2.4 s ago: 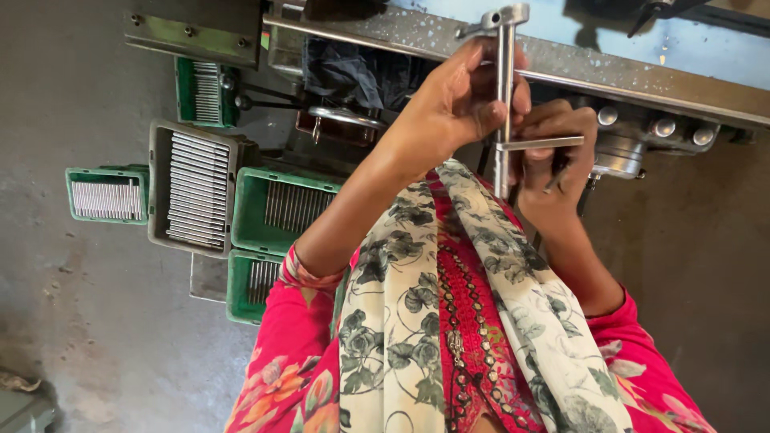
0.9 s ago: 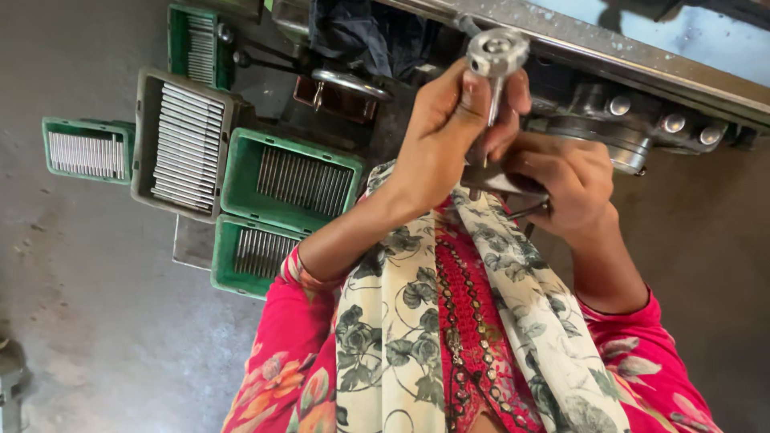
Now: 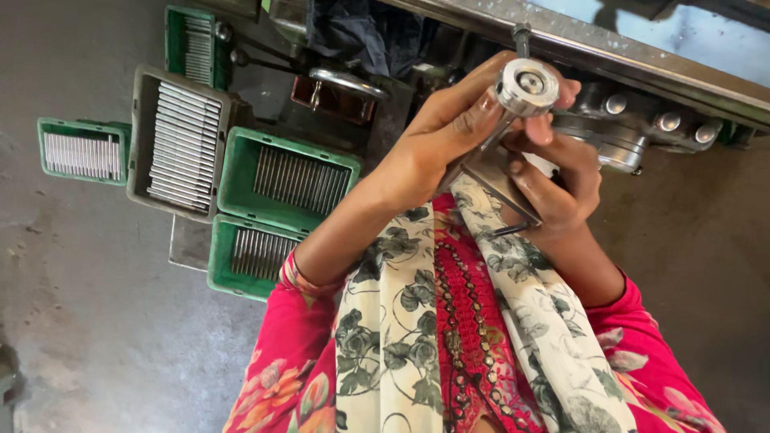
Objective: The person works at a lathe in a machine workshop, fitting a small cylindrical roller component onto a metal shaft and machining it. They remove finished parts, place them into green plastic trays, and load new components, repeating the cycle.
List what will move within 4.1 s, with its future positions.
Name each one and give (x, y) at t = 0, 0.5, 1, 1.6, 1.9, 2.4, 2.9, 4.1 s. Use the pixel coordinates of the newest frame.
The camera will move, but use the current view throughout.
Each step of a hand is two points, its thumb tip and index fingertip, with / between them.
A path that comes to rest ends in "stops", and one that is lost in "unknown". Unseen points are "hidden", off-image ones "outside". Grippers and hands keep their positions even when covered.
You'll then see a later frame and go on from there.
steel shaft: (496, 135) (526, 129) (359, 92) (460, 132) (499, 144) (330, 171) (253, 183) (373, 110)
metal clamp collar with drive pin: (527, 85) (555, 105) (291, 21) (473, 88) (517, 115) (393, 99) (251, 182) (373, 108)
flat metal snap gauge: (503, 180) (510, 192) (638, 169) (463, 183) (479, 200) (556, 155) hidden (704, 71)
black hex key: (514, 229) (506, 224) (615, 225) (485, 221) (489, 227) hidden hidden (402, 106)
left hand: (490, 101)/(538, 96) (521, 120)/(560, 114) (335, 30)/(373, 31) (439, 115)/(489, 109) (486, 140)/(519, 120) (394, 126)/(394, 100) (272, 174)/(270, 182) (393, 98)/(388, 113)
right hand: (504, 179)/(524, 164) (499, 171)/(530, 165) (625, 159)/(645, 156) (462, 160)/(484, 167) (480, 169)/(492, 177) (598, 146)/(579, 145) (710, 102)/(717, 101) (413, 97)/(403, 109)

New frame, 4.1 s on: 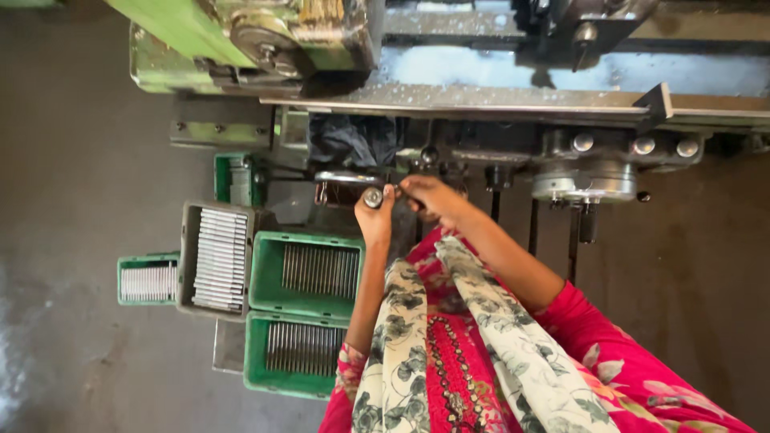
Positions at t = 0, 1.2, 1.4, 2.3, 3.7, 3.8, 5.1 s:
steel shaft: (373, 198) (371, 222) (378, 237) (393, 261) hidden hidden hidden
metal clamp collar with drive pin: (373, 196) (371, 221) (378, 236) (373, 225) (528, 226) (527, 221) (395, 213)
left hand: (388, 185)/(387, 198) (388, 202)/(380, 225) (395, 215)/(382, 233) (355, 215)/(382, 226) unknown
right hand: (406, 180)/(400, 192) (402, 197)/(402, 211) (398, 208)/(402, 224) (385, 223)/(386, 218) (541, 228)/(546, 220) (541, 222)/(545, 217) (416, 209)/(421, 204)

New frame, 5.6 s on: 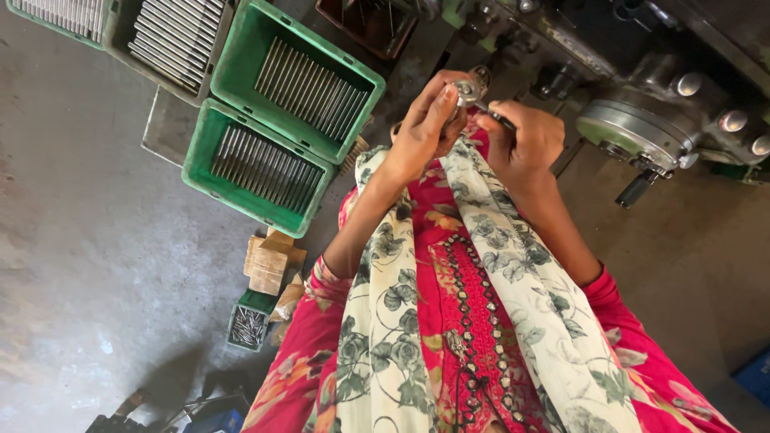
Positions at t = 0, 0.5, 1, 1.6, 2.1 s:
metal clamp collar with drive pin: (467, 90) (499, 129) (513, 29) outside outside
black hex key: (493, 115) hidden hidden outside outside
steel shaft: (461, 102) (478, 78) (497, 50) outside outside
left hand: (450, 89)/(473, 86) (495, 151)/(495, 106) (510, 24)/(519, 24) outside outside
right hand: (480, 114)/(499, 109) (519, 127)/(493, 140) (579, 78)/(558, 87) (613, 18)/(636, 2) outside

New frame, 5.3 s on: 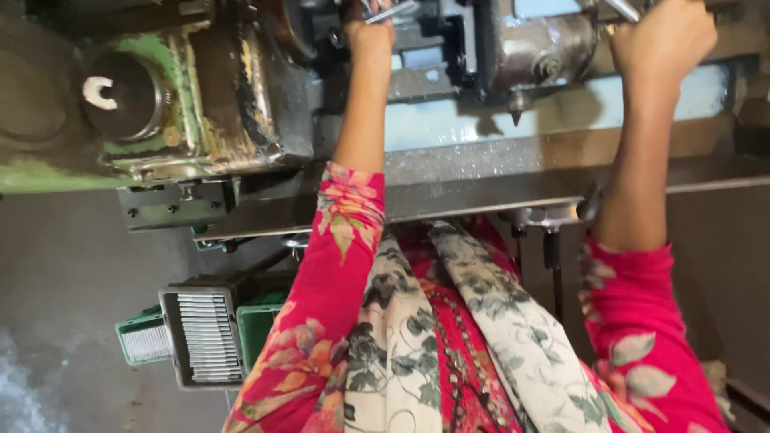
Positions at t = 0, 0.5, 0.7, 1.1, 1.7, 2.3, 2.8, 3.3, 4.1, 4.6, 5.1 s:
steel shaft: hidden hidden (386, 24) (378, 50) (229, 314) (312, 269) (311, 308) (330, 338) (301, 333) hidden hidden
metal clamp collar with drive pin: hidden hidden hidden (328, 35) (229, 310) (312, 265) (311, 305) (330, 335) (373, 295) (482, 302) (452, 295)
tailstock lever with black knob: (638, 17) (640, 5) outside outside outside outside outside outside hidden hidden hidden

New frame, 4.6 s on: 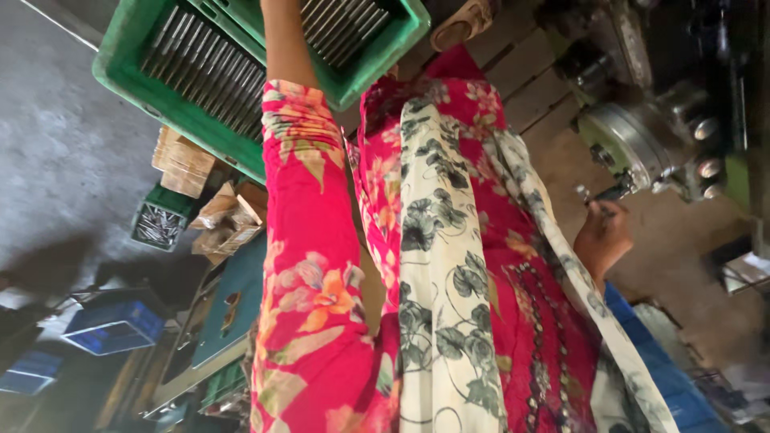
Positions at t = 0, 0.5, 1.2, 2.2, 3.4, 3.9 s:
metal clamp collar with drive pin: (584, 192) (570, 160) (546, 115) (541, 62) (533, 158) (682, 53)
steel shaft: hidden hidden hidden (506, 72) hidden (618, 122)
right hand: (595, 201)/(603, 203) (582, 174)/(593, 170) (559, 121)/(567, 118) (553, 93)/(573, 92) (569, 148)/(552, 173) (692, 116)/(725, 112)

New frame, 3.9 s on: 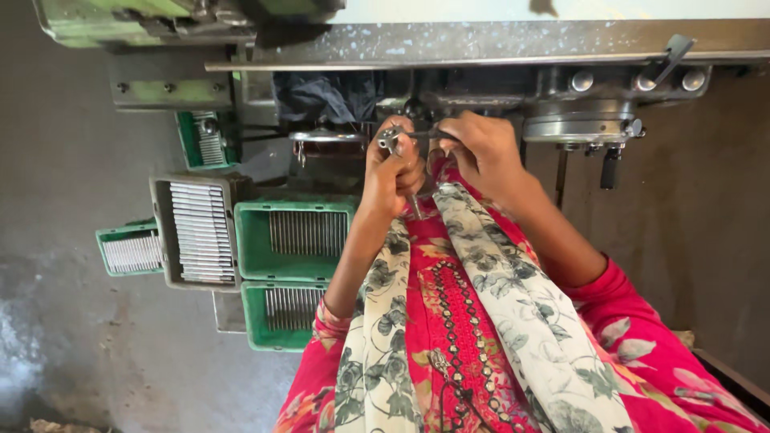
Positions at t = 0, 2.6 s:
metal clamp collar with drive pin: (389, 138) outside
steel shaft: (405, 183) outside
left hand: (402, 137)/(406, 134) outside
right hand: (445, 138)/(446, 127) outside

